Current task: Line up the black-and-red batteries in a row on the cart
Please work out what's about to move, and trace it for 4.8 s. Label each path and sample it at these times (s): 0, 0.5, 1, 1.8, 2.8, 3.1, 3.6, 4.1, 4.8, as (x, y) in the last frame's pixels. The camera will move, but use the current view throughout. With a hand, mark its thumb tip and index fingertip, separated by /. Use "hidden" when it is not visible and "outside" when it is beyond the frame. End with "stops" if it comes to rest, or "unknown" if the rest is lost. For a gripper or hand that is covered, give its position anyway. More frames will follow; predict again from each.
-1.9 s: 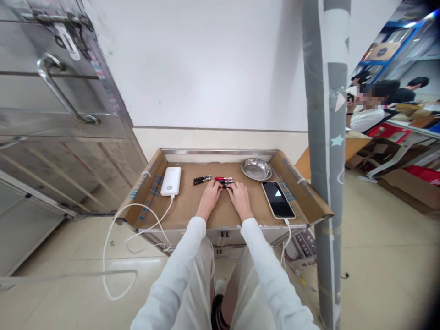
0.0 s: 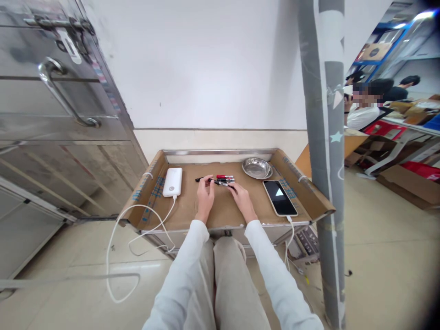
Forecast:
black-capped pen: (202, 179) (202, 179) (202, 179) (203, 181) (218, 185) (223, 187) (224, 190) stops
left hand: (212, 182)/(212, 177) (224, 191)/(225, 190) (224, 191)/(226, 190) (205, 185)/(204, 182) (213, 184)/(212, 179) (213, 188)/(214, 187) (218, 191)/(221, 189) (221, 192)/(224, 192) (211, 190)/(208, 180)
right hand: (230, 189)/(226, 185) (235, 186)/(231, 182) (231, 190)/(229, 189) (237, 189)/(232, 185) (229, 191)/(225, 186) (234, 188)/(230, 185) (228, 193)/(225, 187) (232, 190)/(231, 190) (239, 191)/(238, 183)

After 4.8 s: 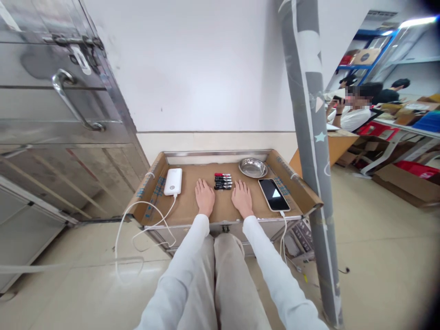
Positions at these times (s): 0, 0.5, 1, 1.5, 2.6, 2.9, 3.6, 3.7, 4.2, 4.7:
black-capped pen: (223, 189) (223, 189) (223, 188) (224, 185) (224, 185) (225, 185) (216, 183) (212, 180) (202, 180) (202, 179)
left hand: (209, 188)/(206, 180) (210, 187)/(209, 180) (221, 193)/(221, 193) (220, 185)/(221, 184) (222, 188)/(222, 184) (224, 191)/(223, 188) (218, 184)/(217, 182) (213, 182)/(212, 180) (205, 181)/(207, 178) (220, 187)/(221, 187)
right hand: (236, 190)/(234, 182) (235, 189)/(232, 181) (229, 192)/(228, 191) (229, 185)/(228, 183) (229, 185)/(227, 184) (235, 183)/(233, 182) (229, 188)/(222, 176) (230, 188)/(222, 177) (231, 188)/(227, 186) (226, 187)/(226, 188)

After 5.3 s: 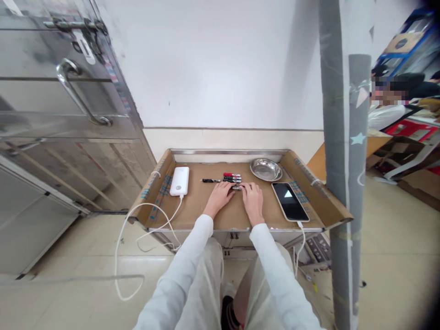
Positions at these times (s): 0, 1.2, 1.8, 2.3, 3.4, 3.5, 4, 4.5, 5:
black-capped pen: (235, 187) (209, 183) stops
black-capped pen: (231, 183) (231, 183) (231, 184) (231, 185) (221, 183) (213, 183) (208, 183) stops
left hand: (234, 191)/(236, 185) (219, 185)/(221, 182) (228, 186)/(232, 185) (227, 187)/(232, 184) (221, 186)/(222, 184) (216, 186)/(216, 184) (216, 187)/(217, 182) (227, 183)/(229, 184) (231, 185)/(233, 185)
right hand: (242, 187)/(241, 186) (237, 187)/(237, 187) (237, 185)/(235, 186) (235, 187)/(232, 187) (234, 189)/(230, 177) (235, 188)/(230, 178) (234, 184)/(230, 180) (239, 183)/(237, 181) (239, 184)/(236, 185)

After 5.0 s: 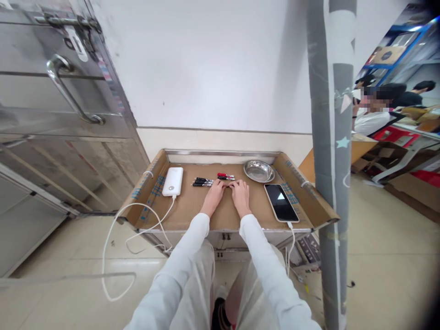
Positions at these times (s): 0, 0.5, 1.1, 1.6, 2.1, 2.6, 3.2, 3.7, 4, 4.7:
black-capped pen: (228, 183) (230, 186) (224, 189) (205, 187) (201, 188) stops
red-capped pen: (226, 174) (226, 174) (226, 174) (226, 174) (226, 174) (226, 174) (226, 174) (226, 174) (226, 175) (223, 187)
red-capped pen: (226, 177) (226, 177) (226, 177) (226, 177) (229, 179) (231, 183) (230, 185) (233, 186) (238, 184) (232, 187)
left hand: (225, 187)/(227, 186) (223, 185)/(229, 179) (223, 191)/(222, 190) (208, 188)/(208, 185) (207, 191)/(210, 186) (218, 190)/(220, 188) (226, 185)/(228, 185) (224, 184)/(230, 178) (226, 181)/(230, 171) (223, 190)/(224, 187)

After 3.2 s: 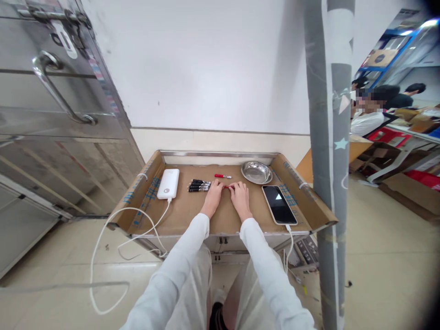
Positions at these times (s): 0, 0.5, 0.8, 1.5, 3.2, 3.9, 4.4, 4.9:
red-capped pen: (223, 176) (223, 176) (223, 177) (220, 189) (197, 193) (197, 192) (211, 191) (223, 185)
red-capped pen: (228, 187) (230, 188) (235, 186) (229, 190) (197, 195) (197, 194) (212, 193) (227, 187)
left hand: (223, 187)/(225, 187) (222, 187)/(227, 180) (223, 183)/(227, 173) (220, 193)/(222, 190) unknown
right hand: (231, 187)/(230, 188) (230, 187)/(228, 188) (234, 186)/(232, 184) (231, 191)/(228, 189) (223, 201)/(221, 192) (204, 195)/(202, 193) (217, 190)/(217, 192) (229, 186)/(227, 184)

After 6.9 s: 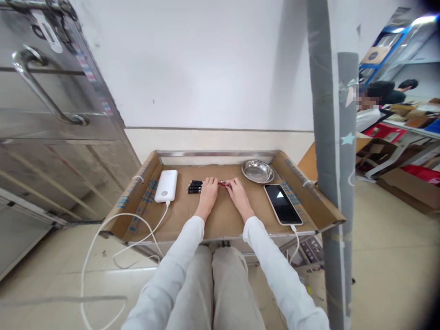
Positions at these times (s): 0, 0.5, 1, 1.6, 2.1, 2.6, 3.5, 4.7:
black-capped pen: (196, 188) (196, 188) (196, 188) (196, 188) (196, 188) (196, 188) (197, 191) (217, 192)
black-capped pen: (195, 192) (198, 192) (221, 189) (220, 185) (223, 189) (219, 188) (220, 188) hidden
left hand: (218, 184)/(219, 185) (200, 195)/(199, 191) (226, 192)/(226, 189) (217, 186)/(215, 181) (218, 190)/(219, 190) (217, 196)/(219, 192) (201, 193)/(203, 187) (214, 188)/(211, 184)
right hand: (228, 185)/(224, 186) (229, 190)/(223, 189) (231, 184)/(227, 186) (230, 188)/(228, 184) (230, 188)/(230, 187) (226, 195)/(223, 192) stops

